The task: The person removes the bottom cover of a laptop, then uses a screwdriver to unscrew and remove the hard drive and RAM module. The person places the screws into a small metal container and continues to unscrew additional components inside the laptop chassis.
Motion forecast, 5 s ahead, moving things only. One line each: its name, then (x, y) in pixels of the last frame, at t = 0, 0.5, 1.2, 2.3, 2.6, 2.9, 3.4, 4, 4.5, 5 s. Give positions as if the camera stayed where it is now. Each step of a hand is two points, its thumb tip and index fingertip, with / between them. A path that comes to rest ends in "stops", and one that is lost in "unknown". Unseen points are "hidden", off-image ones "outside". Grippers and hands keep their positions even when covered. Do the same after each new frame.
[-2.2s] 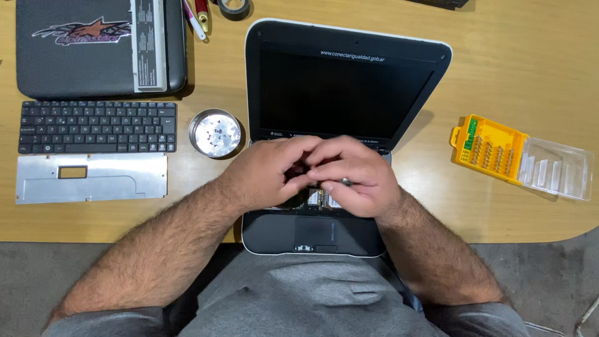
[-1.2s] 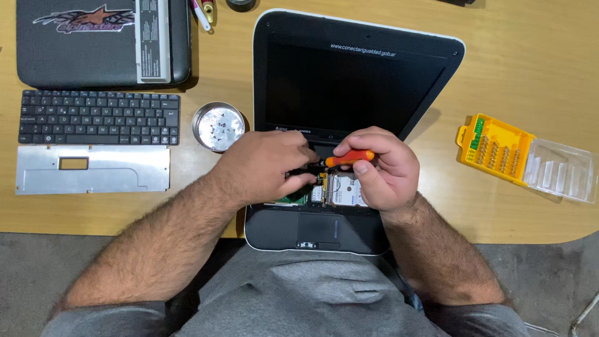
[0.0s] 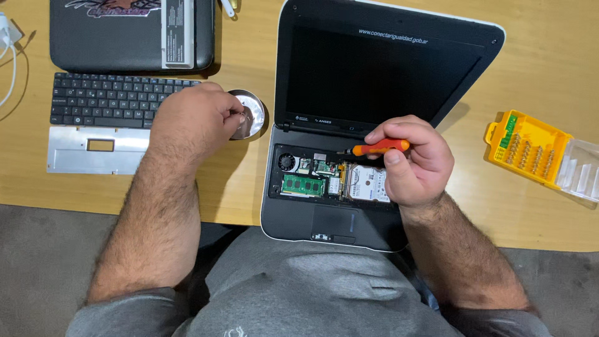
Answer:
orange and red screwdriver: (374, 148) (376, 150) (358, 187) (357, 190) (291, 186) (275, 188) (274, 188) (321, 184) (360, 181) (368, 191)
left hand: (234, 120)/(238, 113) (237, 110)/(237, 106) (271, 135)/(272, 135) (264, 160)/(265, 162) (260, 164)/(258, 166) (264, 160)/(266, 164) (263, 159)/(269, 163) (263, 160)/(266, 163) (260, 158)/(261, 165) (260, 158)/(265, 161)
right hand: (390, 147)/(387, 128) (390, 148)/(386, 129) (360, 195)/(356, 180) (370, 204)/(372, 187) (303, 205)/(296, 186) (284, 202)/(277, 184) (280, 201)/(276, 183) (283, 193)/(253, 203) (380, 191)/(386, 177) (377, 201)/(382, 189)

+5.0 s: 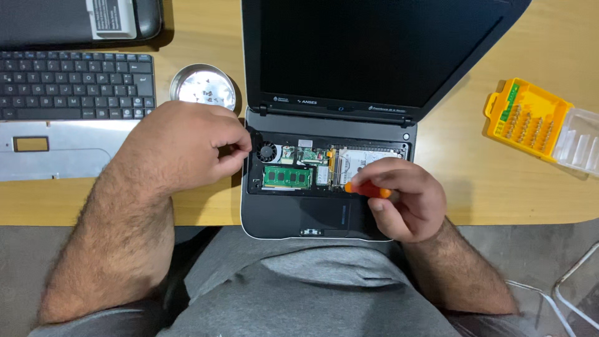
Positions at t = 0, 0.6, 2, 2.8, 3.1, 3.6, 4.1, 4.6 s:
orange and red screwdriver: (365, 189) (349, 199) (349, 200) (345, 199) (355, 212) (352, 203) stops
left hand: (237, 153)/(243, 155) (237, 152)/(242, 155) (330, 209)/(355, 192) (361, 228)/(358, 202) (354, 222)/(347, 200) (358, 222)/(351, 194) (350, 212)/(345, 195) (348, 211)/(340, 197)
right hand: (376, 201)/(381, 188) (354, 214)/(359, 203) (369, 207)/(351, 215) (357, 228)/(336, 212) (361, 220)/(341, 205) (350, 213)/(350, 210) (351, 223)/(350, 214) (361, 220)/(351, 216)

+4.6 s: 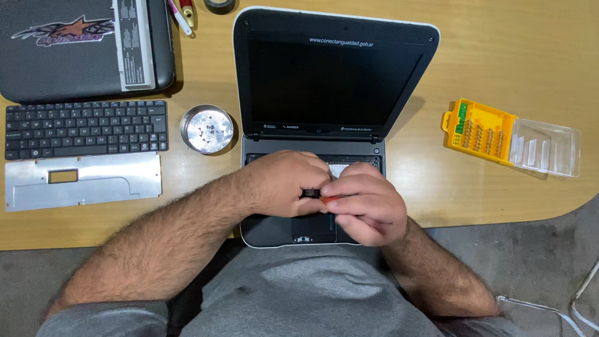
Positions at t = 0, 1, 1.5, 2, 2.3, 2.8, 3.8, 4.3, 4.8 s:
orange and red screwdriver: (329, 199) (326, 199) (330, 197) (333, 196) (334, 193) (348, 191) (350, 190) (420, 182) (408, 199)
left hand: (329, 211)/(321, 199) (310, 171)/(310, 172) (309, 178)/(312, 176) (307, 180)/(311, 177) (304, 183)/(308, 179) (317, 200)/(315, 188) (203, 136)/(202, 131) (225, 144)/(222, 138) (341, 194)/(349, 190)
right hand: (337, 213)/(328, 208) (332, 210)/(330, 199) (338, 204)/(330, 196) (335, 201)/(327, 187) (336, 195)/(329, 182) (359, 196)/(359, 182) (360, 193)/(365, 186) (424, 185)/(456, 179) (406, 197)/(424, 189)

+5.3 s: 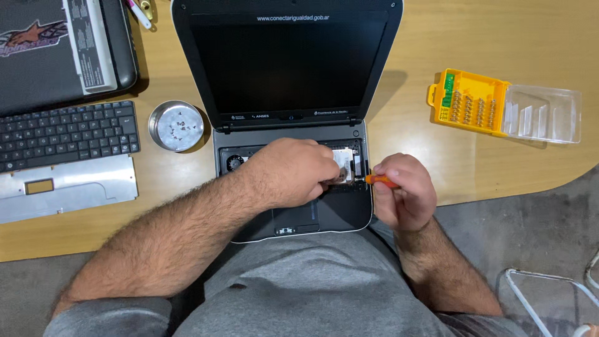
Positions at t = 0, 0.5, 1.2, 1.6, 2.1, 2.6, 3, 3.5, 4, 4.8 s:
left hand: (320, 186)/(331, 179) (321, 184)/(329, 179) (321, 184)/(327, 179) (356, 199)/(357, 181) (383, 201)/(376, 182) (376, 189)/(374, 176) (374, 191)/(373, 178) (372, 189)/(367, 179) (373, 191)/(370, 176) (327, 144)/(324, 146)
right hand: (378, 179)/(388, 172) (391, 189)/(378, 180) (391, 183)/(379, 177) (394, 181)/(379, 179) (388, 214)/(382, 178) (382, 182)/(381, 173) (382, 196)/(380, 182) (391, 183)/(381, 176) (389, 182)/(380, 175) (375, 183)/(378, 175)

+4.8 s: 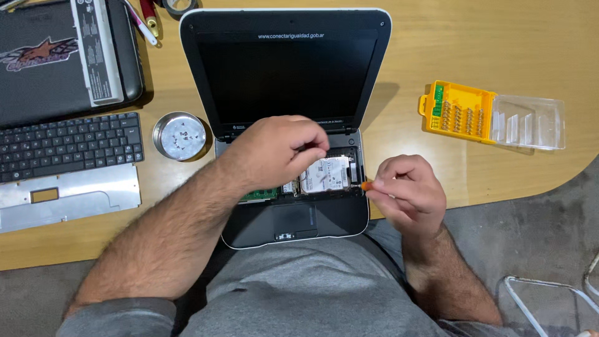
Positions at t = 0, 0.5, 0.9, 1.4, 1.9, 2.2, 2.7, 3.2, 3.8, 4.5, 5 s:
orange and red screwdriver: (369, 186) (376, 182) (384, 184) (375, 195) (360, 192) (371, 192) (390, 186) (401, 174) (378, 151) (368, 157) (368, 156)
left hand: (326, 151)/(323, 153) (317, 174)/(314, 168) (318, 179)/(316, 173) (323, 199)/(335, 183) (326, 197)/(325, 193) (315, 182)/(312, 179) (171, 130)/(172, 124) (194, 134)/(193, 125) (318, 182)/(320, 173) (313, 178)/(314, 171) (313, 177)/(313, 171)
right hand: (371, 189)/(375, 181) (375, 183)/(381, 167) (383, 180)/(395, 164) (376, 195)/(395, 183) (362, 193)/(381, 185) (374, 193)/(395, 186) (392, 183)/(416, 177) (398, 176)/(428, 167) (373, 148)/(389, 131) (365, 160)/(373, 144) (387, 155)/(376, 149)

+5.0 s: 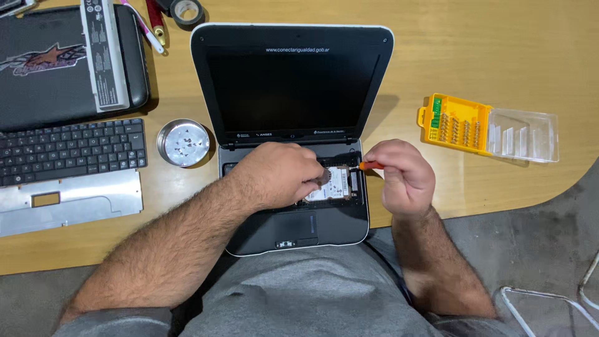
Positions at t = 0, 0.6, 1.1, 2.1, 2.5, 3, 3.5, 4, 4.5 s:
left hand: (315, 185)/(314, 180) (314, 188)/(315, 181) (315, 187)/(315, 180) (314, 189)/(315, 179) (313, 190)/(314, 180) (315, 189)/(315, 181) (317, 188)/(316, 180) (345, 188)/(346, 167) (376, 177)/(372, 165)
right hand: (388, 165)/(378, 159) (377, 167)/(369, 166) (385, 163)/(376, 157) (365, 165)/(370, 159) (360, 165)/(366, 160) (383, 168)/(366, 164) (385, 159)/(376, 157) (378, 163)/(376, 156) (367, 176)/(375, 162)

